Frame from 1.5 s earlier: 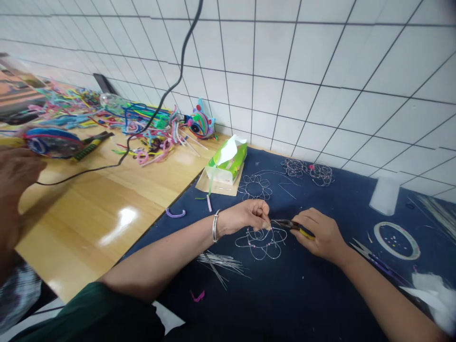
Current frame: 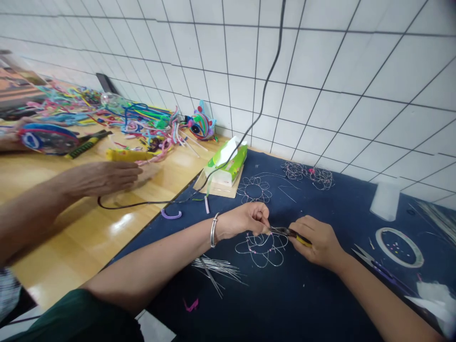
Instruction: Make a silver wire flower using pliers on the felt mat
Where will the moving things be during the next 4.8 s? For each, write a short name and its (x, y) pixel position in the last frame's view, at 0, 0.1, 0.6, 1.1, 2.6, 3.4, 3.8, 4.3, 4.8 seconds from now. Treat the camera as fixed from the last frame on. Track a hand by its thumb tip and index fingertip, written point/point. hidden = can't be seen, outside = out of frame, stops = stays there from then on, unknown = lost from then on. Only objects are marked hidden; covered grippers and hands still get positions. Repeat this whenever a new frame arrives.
yellow-handled pliers: (294, 236) (293, 237) (292, 240) (292, 236) (303, 218) (300, 222) (303, 220) stops
silver wire flower with beads: (262, 247) (261, 248) (257, 249) (259, 245) (269, 222) (275, 230) stops
left hand: (268, 233)/(267, 220) (267, 235)/(268, 222) (266, 238)/(267, 224) (266, 233)/(267, 220) (266, 208)/(261, 205) (270, 215)/(272, 209) (269, 214)/(271, 207) (270, 216)/(272, 209) (273, 220)/(273, 213)
right hand: (294, 238)/(290, 232) (292, 239)/(289, 233) (291, 244)/(287, 237) (290, 240)/(287, 234) (301, 223)/(302, 213) (298, 226)/(298, 217) (301, 225)/(299, 216) stops

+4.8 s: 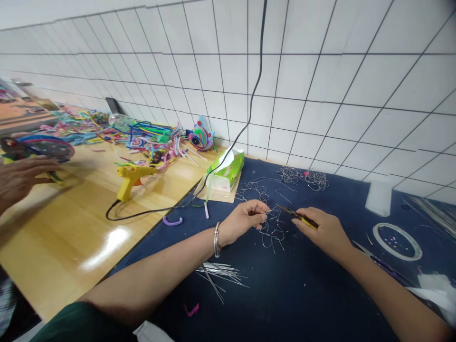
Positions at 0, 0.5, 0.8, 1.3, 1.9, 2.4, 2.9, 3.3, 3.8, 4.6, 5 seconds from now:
yellow-handled pliers: (300, 218) (298, 218) (298, 218) (297, 218) (299, 218) (298, 219) (296, 220) (296, 220) (295, 222) stops
left hand: (269, 217)/(269, 212) (266, 213)/(267, 208) (267, 213)/(268, 207) (267, 215)/(268, 209) (266, 215)/(271, 208) (268, 216)/(270, 215) (266, 216)/(269, 219) (267, 217)/(272, 219) (268, 220)/(271, 223) (268, 214)/(268, 219) (268, 214)/(268, 221)

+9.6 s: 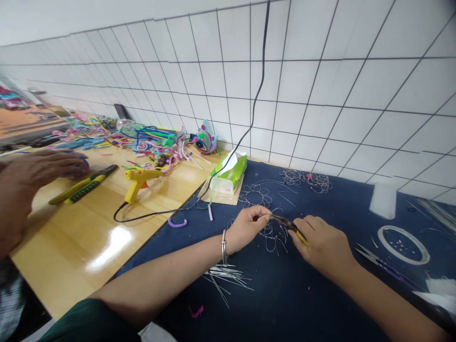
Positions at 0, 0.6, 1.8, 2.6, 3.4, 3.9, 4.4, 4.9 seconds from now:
yellow-handled pliers: (293, 227) (294, 228) (299, 218) (304, 244) (313, 208) (303, 216) stops
silver wire flower with beads: (273, 230) (274, 231) (270, 216) (268, 218) (266, 210) (274, 223) (279, 229) (277, 230)
small U-shaped wire piece: hidden hidden (280, 245) (279, 244) (288, 195) (280, 203) hidden hidden
left hand: (271, 217)/(271, 219) (272, 217)/(272, 221) (262, 205)/(264, 209) (261, 206)/(263, 209) (261, 207)/(262, 210) (268, 216)/(267, 218) (274, 223)/(271, 223) (273, 221)/(270, 223)
right hand: (296, 233)/(296, 226) (297, 232)/(299, 229) (296, 222)/(294, 218) (304, 250)/(308, 252) (312, 214)/(313, 207) (304, 223)/(305, 214) stops

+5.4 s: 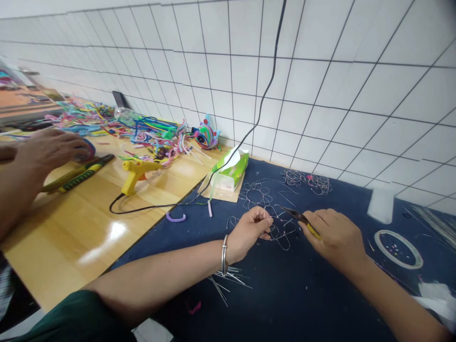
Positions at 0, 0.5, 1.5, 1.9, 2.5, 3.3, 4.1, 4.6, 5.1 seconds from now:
yellow-handled pliers: (304, 220) (305, 220) (303, 220) (300, 223) (303, 226) (298, 226) stops

